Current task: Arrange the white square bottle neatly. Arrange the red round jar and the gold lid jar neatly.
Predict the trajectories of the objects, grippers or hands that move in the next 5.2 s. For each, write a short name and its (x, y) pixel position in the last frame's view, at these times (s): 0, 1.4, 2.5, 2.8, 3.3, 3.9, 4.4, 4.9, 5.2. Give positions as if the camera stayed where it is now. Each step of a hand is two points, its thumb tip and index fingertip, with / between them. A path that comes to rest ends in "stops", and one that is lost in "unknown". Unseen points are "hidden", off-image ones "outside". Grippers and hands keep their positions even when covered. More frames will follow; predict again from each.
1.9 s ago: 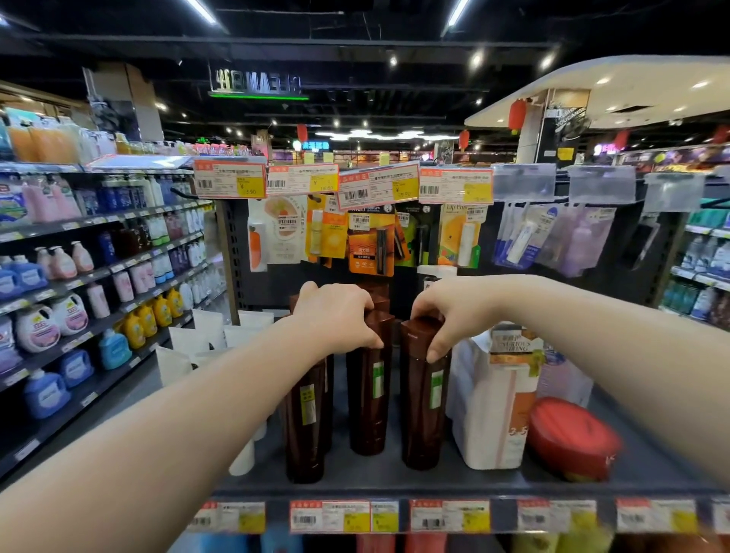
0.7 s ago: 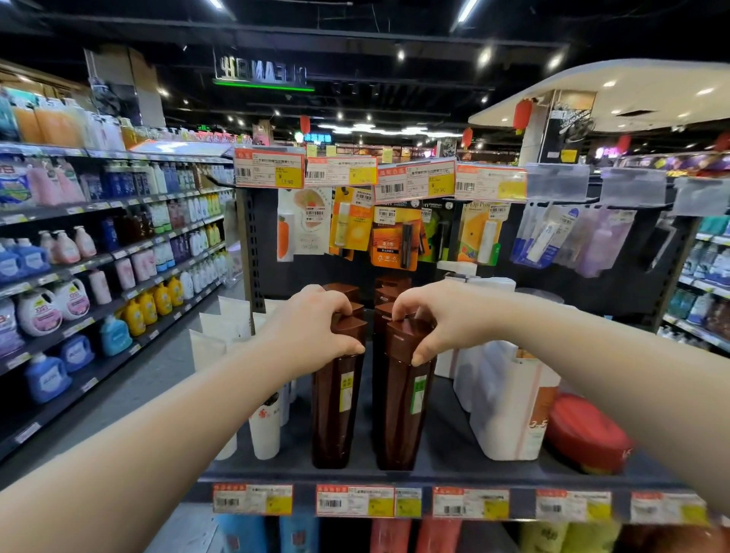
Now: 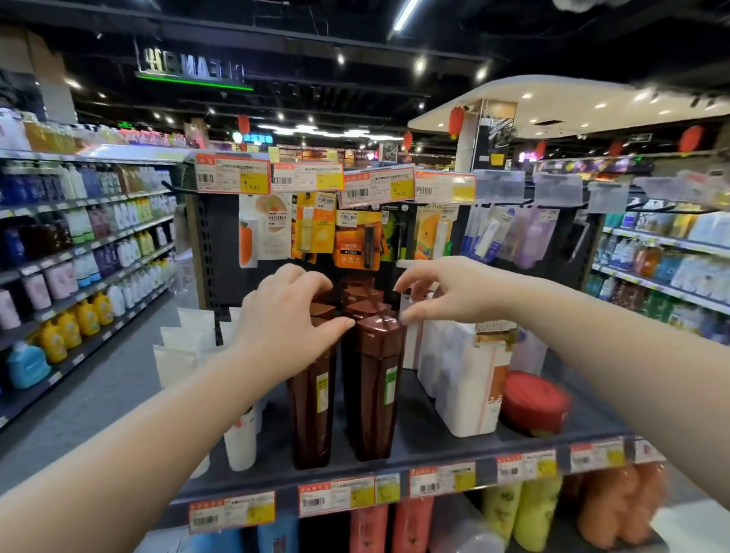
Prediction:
white square pump bottle: (473, 374) (468, 371) (451, 387) (459, 386) (459, 384) (485, 377) (479, 374) stops
white square pump bottle: hidden (455, 292) (455, 292) (466, 327) (438, 314) (442, 328) stops
red round jar: (533, 404) (533, 404) (533, 404) (533, 404) (533, 404) (533, 404) (533, 404) (533, 394) (610, 384)
large lavender-white jar: (527, 351) (527, 351) (527, 351) (527, 351) (527, 351) (527, 351) (523, 345) (530, 343) (543, 341)
left hand: (355, 313)/(334, 279) (492, 384)/(438, 341) (485, 408)/(436, 374) (490, 404)/(451, 371) (503, 399)/(446, 368) (518, 378)/(447, 335) (582, 344)/(576, 308) (576, 407)/(497, 361) (635, 392)/(577, 356)
right hand: (395, 312)/(386, 288) (485, 388)/(463, 355) (487, 318)/(488, 302) (462, 322)/(441, 282) (445, 326)/(422, 297) (489, 287)/(471, 271) (527, 337)/(495, 301) (540, 330)/(518, 292) (632, 404)/(583, 362)

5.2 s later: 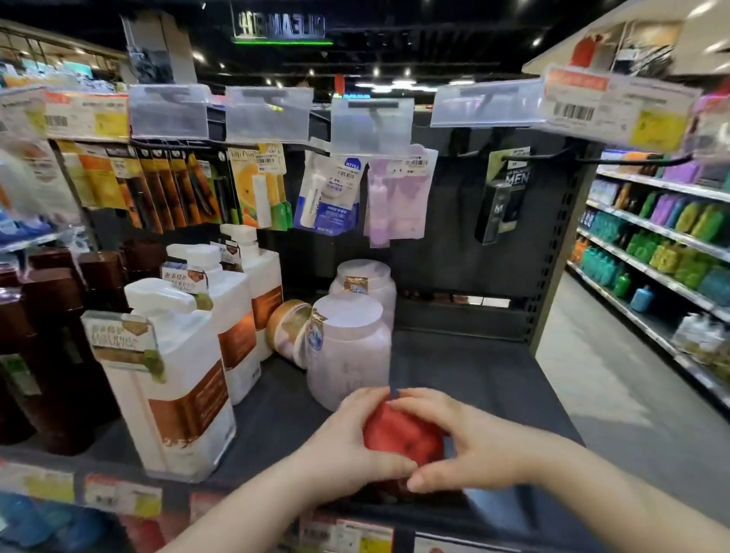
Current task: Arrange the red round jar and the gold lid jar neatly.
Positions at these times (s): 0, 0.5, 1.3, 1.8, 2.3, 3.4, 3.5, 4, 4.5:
red round jar: (403, 442) (501, 415) hidden hidden hidden hidden hidden (505, 442) hidden
gold lid jar: (292, 332) (292, 332) (293, 332) (287, 327) (289, 327) (307, 348) (303, 343) (291, 333) (449, 494)
left hand: (418, 469)/(400, 387) (348, 364)/(346, 348) (307, 363)/(269, 323) (306, 346)/(254, 302) (306, 322)/(254, 310) (309, 371)/(291, 329) (306, 369)/(289, 321) (340, 360)/(234, 284) (491, 550)/(399, 398)
right hand: (407, 485)/(379, 399) (501, 452)/(481, 375) (260, 312)/(273, 293) (273, 333)/(286, 304) (278, 325)/(283, 298) (300, 355)/(303, 309) (296, 349)/(293, 297) (259, 327)/(263, 269) (430, 489)/(432, 395)

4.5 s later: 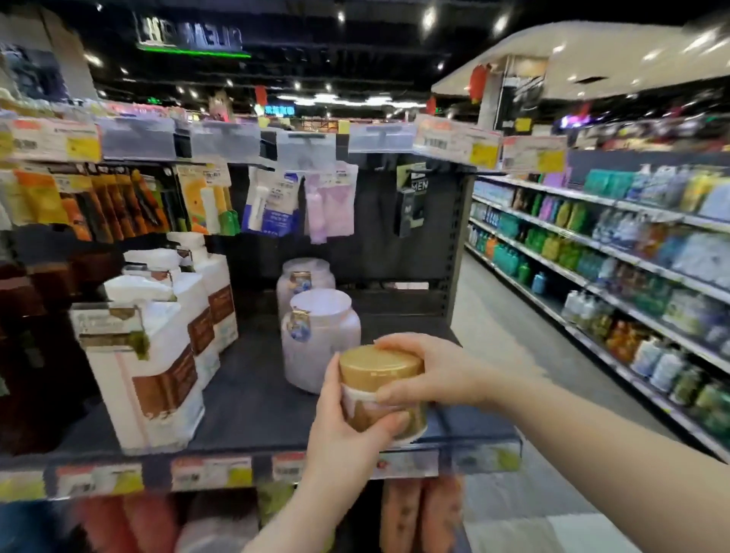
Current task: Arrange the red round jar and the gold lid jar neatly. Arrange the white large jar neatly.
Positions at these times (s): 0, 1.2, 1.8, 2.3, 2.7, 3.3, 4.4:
white square pump bottle: (146, 371) (146, 371) (146, 371) (146, 371) (146, 371) (146, 371) (161, 370)
white square pump bottle: (182, 319) (182, 319) (182, 319) (182, 319) (182, 319) (182, 319) (179, 301)
gold lid jar: (382, 393) (470, 380) (474, 388) (464, 399) (464, 399) hidden hidden
large lavender-white jar: (321, 340) (321, 340) (321, 340) (321, 340) (306, 344) (301, 341) (297, 344)
left hand: (410, 421)/(344, 345) (408, 425)/(410, 361) (400, 422)/(411, 364) (312, 369)/(286, 333) (299, 370)/(238, 321) (311, 354)/(252, 306) (180, 373)/(116, 348)
right hand: (370, 394)/(368, 342) (461, 403)/(454, 346) (472, 414)/(455, 352) (352, 346)/(361, 293) (311, 352)/(318, 323) (302, 351)/(301, 315) (163, 287)/(185, 239)

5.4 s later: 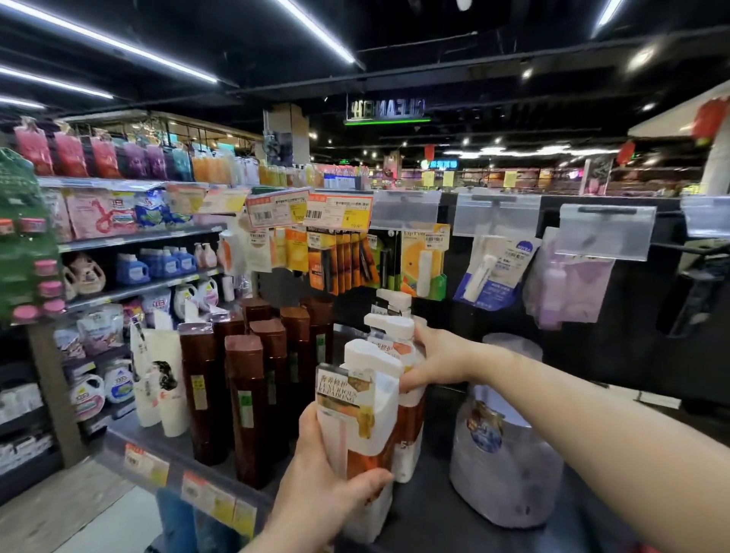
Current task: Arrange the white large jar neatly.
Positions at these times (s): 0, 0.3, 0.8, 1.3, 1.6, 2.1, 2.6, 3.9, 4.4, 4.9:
white square pump bottle: (399, 319) (399, 319) (400, 329) (414, 339) stops
large lavender-white jar: (505, 459) (505, 459) (505, 459) (505, 459) (505, 459) (506, 451) (506, 444) (509, 426) stops
left hand: (394, 475)/(324, 390) (389, 487)/(327, 384) (352, 449)/(359, 419) (388, 484)/(336, 386) (380, 483)/(335, 395) (500, 526)/(484, 426) (517, 469)/(462, 383) outside outside outside
right hand: (388, 382)/(396, 324) (426, 348)/(405, 318) (394, 339)/(399, 319) (406, 346)/(405, 323) (429, 340)/(435, 318) (507, 470)/(502, 376) (512, 458)/(528, 377) outside outside outside

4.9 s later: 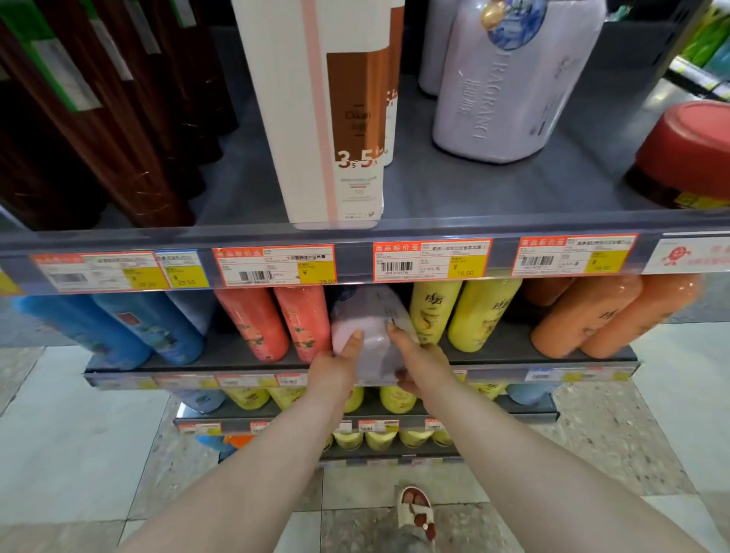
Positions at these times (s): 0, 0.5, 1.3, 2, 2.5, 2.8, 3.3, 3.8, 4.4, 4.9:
large lavender-white jar: (372, 334) (375, 364) (398, 439) outside outside (580, 104) (550, 102) (573, 108) (563, 113) (550, 117)
left hand: (356, 328)/(346, 343) (368, 360)/(348, 378) (401, 468)/(380, 452) outside outside/(618, 105) (604, 184)/(515, 116) (553, 172)/(473, 120) (564, 193)/(489, 85) (536, 203)/(488, 99) (528, 206)/(474, 120)
right hand: (387, 324)/(397, 340) (392, 370)/(402, 374) (418, 473)/(427, 447) unknown

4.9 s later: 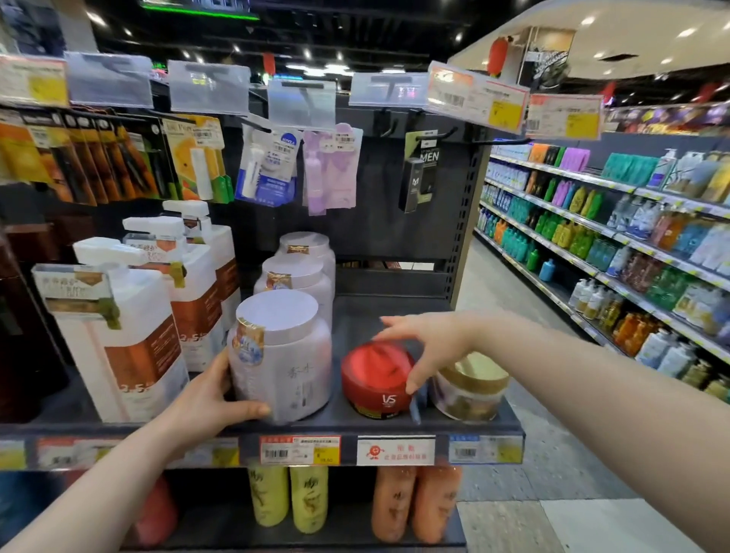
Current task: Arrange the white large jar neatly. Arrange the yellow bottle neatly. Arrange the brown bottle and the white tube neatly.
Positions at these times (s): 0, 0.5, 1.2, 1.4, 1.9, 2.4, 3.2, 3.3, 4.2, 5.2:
gold lid jar: (469, 387) (461, 376) (467, 367) stops
large lavender-white jar: (281, 357) (278, 356) (300, 352) stops
yellow bottle: (268, 495) (268, 495) (268, 495) (268, 495) (267, 483) (275, 468) (277, 475) (275, 479) (254, 504) (254, 504)
yellow bottle: (309, 498) (309, 498) (309, 498) (309, 498) (313, 485) (321, 470) (319, 479) (318, 481) (269, 526) (269, 526)
left hand: (272, 411)/(257, 348) (266, 410)/(255, 348) (234, 477)/(235, 472) (238, 517)/(230, 511) (276, 516)/(243, 469) (286, 507)/(266, 477) (279, 523)/(254, 485) (271, 527)/(251, 495) outside outside
right hand: (401, 387)/(368, 332) (471, 392)/(435, 329) (366, 509)/(352, 497) outside/(321, 543) (299, 533)/(333, 485) (295, 514)/(323, 482) (295, 526)/(327, 493) (297, 536)/(331, 496) outside outside

